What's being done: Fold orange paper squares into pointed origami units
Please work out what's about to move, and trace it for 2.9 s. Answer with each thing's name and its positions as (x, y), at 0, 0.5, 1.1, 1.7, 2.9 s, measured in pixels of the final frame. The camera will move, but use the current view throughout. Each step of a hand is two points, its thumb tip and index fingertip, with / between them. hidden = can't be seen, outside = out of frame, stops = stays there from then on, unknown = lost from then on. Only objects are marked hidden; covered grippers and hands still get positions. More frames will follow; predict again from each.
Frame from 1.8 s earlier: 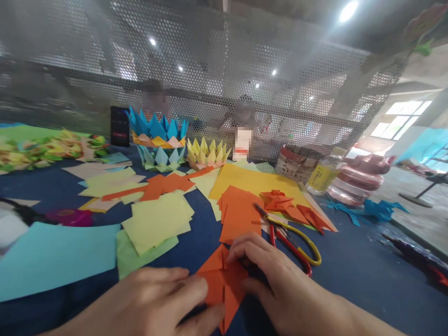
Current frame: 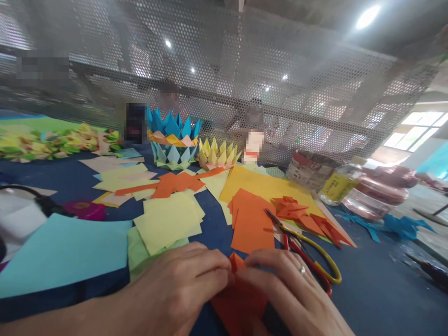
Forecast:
orange origami paper piece: (237, 297) (238, 295) (243, 296) (249, 314) (238, 297)
left hand: (198, 270)/(225, 286) (206, 275)/(235, 288) (215, 273)/(229, 269) (217, 286)/(238, 312) (220, 296)/(224, 313)
right hand: (253, 295)/(234, 274) (253, 296)/(257, 282) (274, 282)/(249, 276) (268, 284)/(243, 271) (252, 303)/outside

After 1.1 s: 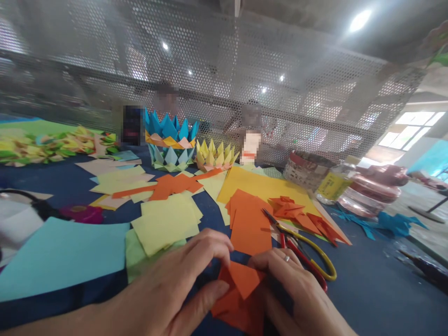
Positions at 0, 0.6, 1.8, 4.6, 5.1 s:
orange origami paper piece: (240, 294) (246, 311) (235, 295) (228, 294) (227, 296)
left hand: (212, 273)/(226, 268) (215, 285)/(235, 310) (217, 295)/(221, 312) unknown
right hand: (271, 280)/(246, 275) (264, 281)/(239, 270) (248, 300)/outside (254, 299)/(247, 301) (257, 299)/(236, 285)

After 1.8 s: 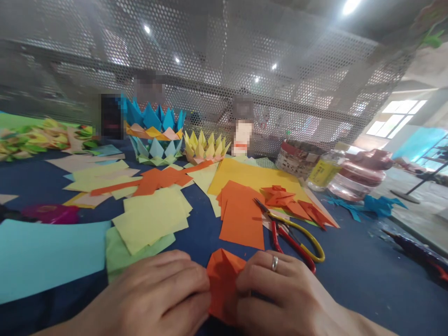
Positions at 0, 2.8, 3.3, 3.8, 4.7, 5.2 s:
orange origami paper piece: (224, 285) (219, 283) (218, 285) (219, 284) (218, 265) (215, 278)
right hand: (237, 289)/(246, 324) (245, 285)/(238, 288) (248, 285)/(227, 274) (253, 287)/(227, 275) (245, 274)/(237, 299) (230, 308)/(234, 302)

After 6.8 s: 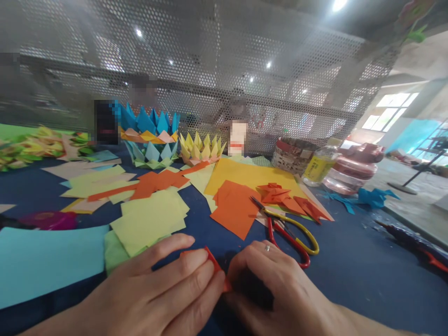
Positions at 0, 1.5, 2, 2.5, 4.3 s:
orange origami paper piece: (210, 269) (212, 294) (212, 292) (209, 287) (215, 290)
right hand: (232, 282)/(232, 288) (222, 286)/(236, 307) (222, 282)/(233, 308) (212, 292)/(223, 296) (221, 281)/(232, 309)

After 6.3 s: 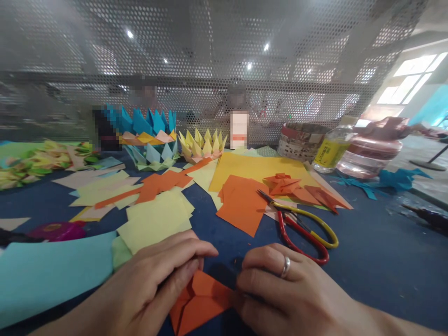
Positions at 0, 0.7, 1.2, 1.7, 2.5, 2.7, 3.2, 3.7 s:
orange origami paper piece: (201, 300) (219, 322) (222, 296) (221, 288) (222, 287) (223, 288) (222, 289) (219, 290)
left hand: (194, 263)/(213, 253) (211, 298)/(217, 327) (198, 304)/(218, 294) (206, 299)/(217, 306) (211, 277)/(202, 304) (206, 276)/(200, 302) (205, 277)/(201, 301) (202, 274)/(210, 285)
right hand: (239, 282)/(245, 313) (238, 305)/(223, 276) (243, 277)/(232, 281) (232, 303)/(249, 328) (235, 296)/(237, 316) (236, 296)/(242, 308) (230, 290)/(226, 299) (232, 293)/(232, 320)

